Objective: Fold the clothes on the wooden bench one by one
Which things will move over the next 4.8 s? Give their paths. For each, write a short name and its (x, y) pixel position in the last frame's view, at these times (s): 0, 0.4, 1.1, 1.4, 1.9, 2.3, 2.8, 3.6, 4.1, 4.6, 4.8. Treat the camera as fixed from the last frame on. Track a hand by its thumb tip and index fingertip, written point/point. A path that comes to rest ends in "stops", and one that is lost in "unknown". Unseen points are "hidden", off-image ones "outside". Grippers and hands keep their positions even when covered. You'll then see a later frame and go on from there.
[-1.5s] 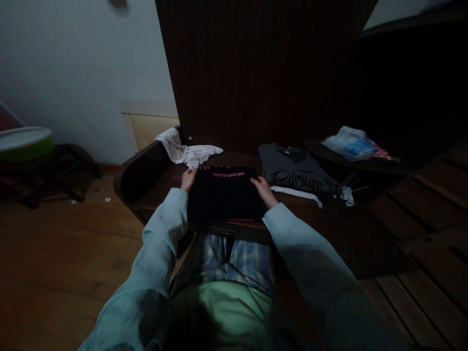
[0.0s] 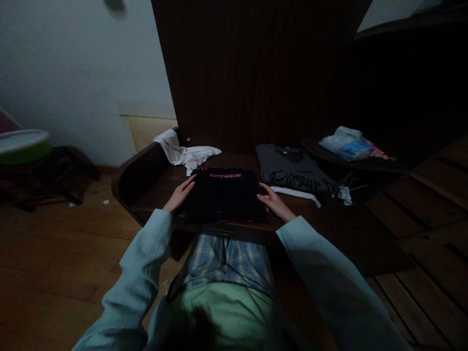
black T-shirt with pink lettering: (225, 195) (225, 195) (224, 195) (225, 194) (224, 195) (225, 195) (226, 199) (223, 201) (227, 208) (214, 183) (218, 187)
left hand: (196, 183)/(197, 177) (196, 193)/(196, 190) (196, 198)/(194, 190) (195, 197)/(192, 191) (195, 201)/(195, 189) (195, 196)/(193, 187) (224, 179)/(226, 171) (210, 183)/(206, 180) (230, 187)/(228, 183) (191, 170)/(194, 173) (195, 180)/(196, 182)
right hand: (256, 197)/(257, 185) (255, 202)/(252, 197) (256, 201)/(252, 197) (258, 200)/(255, 197) (256, 204)/(252, 198) (261, 200)/(261, 195) (232, 179)/(229, 173) (244, 180)/(247, 174) (251, 186)/(251, 185) (256, 183)/(257, 185) (249, 190)/(256, 184)

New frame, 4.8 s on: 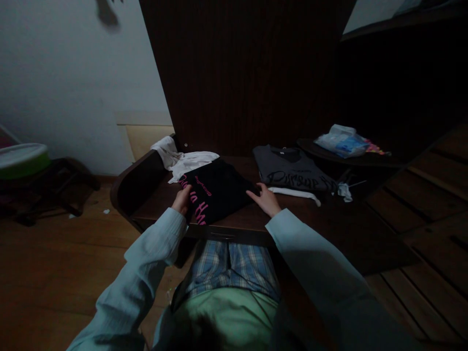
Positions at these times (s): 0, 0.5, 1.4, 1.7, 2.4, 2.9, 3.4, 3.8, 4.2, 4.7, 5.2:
left hand: (194, 185)/(195, 187) (197, 198)/(195, 209) (198, 218)/(187, 213) (193, 210)/(186, 210) (191, 202)/(193, 203) (190, 198)/(189, 207) (190, 195)/(184, 205) (191, 190)/(184, 198) (193, 190)/(189, 192) (191, 182)/(187, 187) (191, 184)/(185, 187)
right hand: (248, 192)/(255, 185) (240, 178)/(254, 168) (249, 203)/(258, 204) (255, 195)/(258, 193) (248, 195)/(249, 198) (249, 193)/(251, 197) (249, 189)/(257, 195) (247, 187)/(249, 187) (243, 185)/(246, 187) (243, 178)/(243, 185) (240, 179)/(244, 183)

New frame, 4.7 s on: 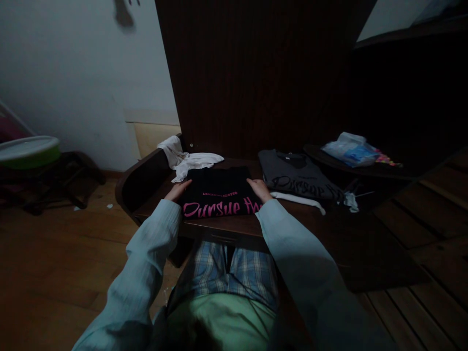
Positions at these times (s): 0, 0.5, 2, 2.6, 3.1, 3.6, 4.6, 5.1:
black T-shirt with pink lettering: (220, 193) (219, 192) (219, 191) (220, 194) (269, 154) (306, 168) (299, 174) (299, 174)
left hand: (195, 182)/(190, 187) (195, 184)/(189, 187) (195, 183)/(188, 185) (197, 191)/(192, 185) (234, 152)/(236, 136) (283, 165)/(275, 152) (198, 176)/(189, 164) (212, 181)/(211, 181)
right hand: (247, 181)/(247, 188) (244, 182)/(248, 187) (245, 180)/(249, 183) (241, 191)/(244, 177) (296, 148)/(296, 135) (327, 161)/(332, 151) (299, 169)/(293, 164) (233, 188)/(231, 176)

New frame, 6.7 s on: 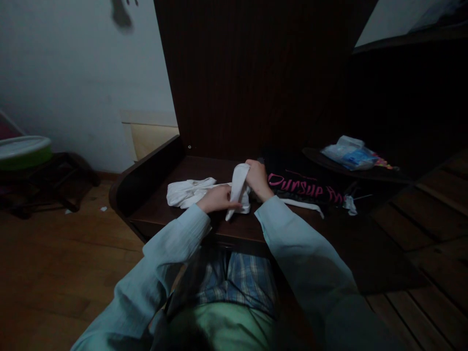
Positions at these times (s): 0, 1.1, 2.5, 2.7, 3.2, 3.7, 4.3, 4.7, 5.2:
white T-shirt: (207, 191) (220, 191) (210, 196) (211, 194) (211, 197) (219, 206) (220, 203) (223, 209) (220, 206)
left hand: (236, 199)/(235, 195) (208, 177)/(207, 165) (223, 187)/(225, 188) (230, 192)/(230, 192) (235, 181)/(235, 183) (215, 173)/(216, 174) (205, 199)/(203, 192) (209, 192)/(198, 193) (189, 181)/(188, 181)
right hand: (243, 168)/(242, 173) (243, 182)/(241, 180) (242, 180)/(240, 176) (244, 179)/(241, 176) (226, 195)/(230, 185) (242, 186)/(239, 183) (235, 194)/(236, 183) (243, 177)/(242, 167) (243, 192)/(240, 190)

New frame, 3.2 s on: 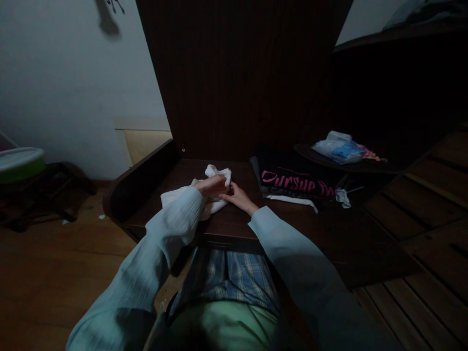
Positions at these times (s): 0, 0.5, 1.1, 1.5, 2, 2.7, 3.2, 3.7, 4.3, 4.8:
white T-shirt: (204, 198) (212, 206) (214, 203) (217, 208) (215, 206) (211, 202) (211, 198) (212, 197) (217, 199) (214, 204)
left hand: (229, 181)/(228, 182) (207, 174)/(209, 175) (200, 200)/(198, 194) (204, 193)/(193, 195) (184, 184)/(183, 184) (202, 194)/(196, 199) (186, 183)/(188, 183) (179, 186)/(182, 185) (172, 192)/(171, 194) (169, 191)/(171, 193)
right hand: (220, 195)/(224, 185) (235, 186)/(233, 183) (230, 194)/(230, 183) (236, 177)/(234, 167) (238, 191)/(235, 190) (228, 196)/(230, 199) (232, 181)/(234, 176) (240, 182)/(238, 179) (267, 181)/(271, 178) (268, 193)/(271, 191)

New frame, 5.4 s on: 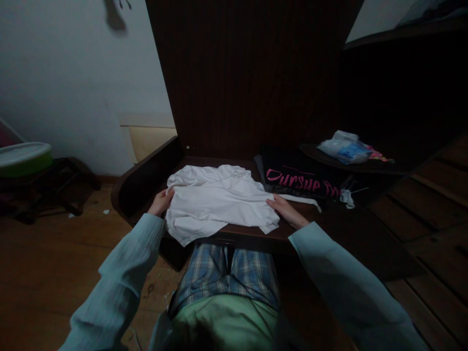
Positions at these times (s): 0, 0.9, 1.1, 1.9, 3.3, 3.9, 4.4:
white T-shirt: (217, 201) (224, 214) (226, 215) (223, 217) (224, 222) (224, 218) (227, 215)
left hand: (177, 191)/(175, 194) (201, 193)/(199, 195) (207, 194)/(206, 184) (208, 195)/(203, 187) (202, 196)/(204, 194) (193, 183)/(195, 178) (184, 176)/(184, 176)
right hand: (265, 202)/(265, 200) (274, 203)/(277, 207) (244, 195)/(243, 190) (229, 200)/(233, 189) (237, 186)/(239, 175) (246, 168)/(241, 172) (249, 167)/(246, 165)

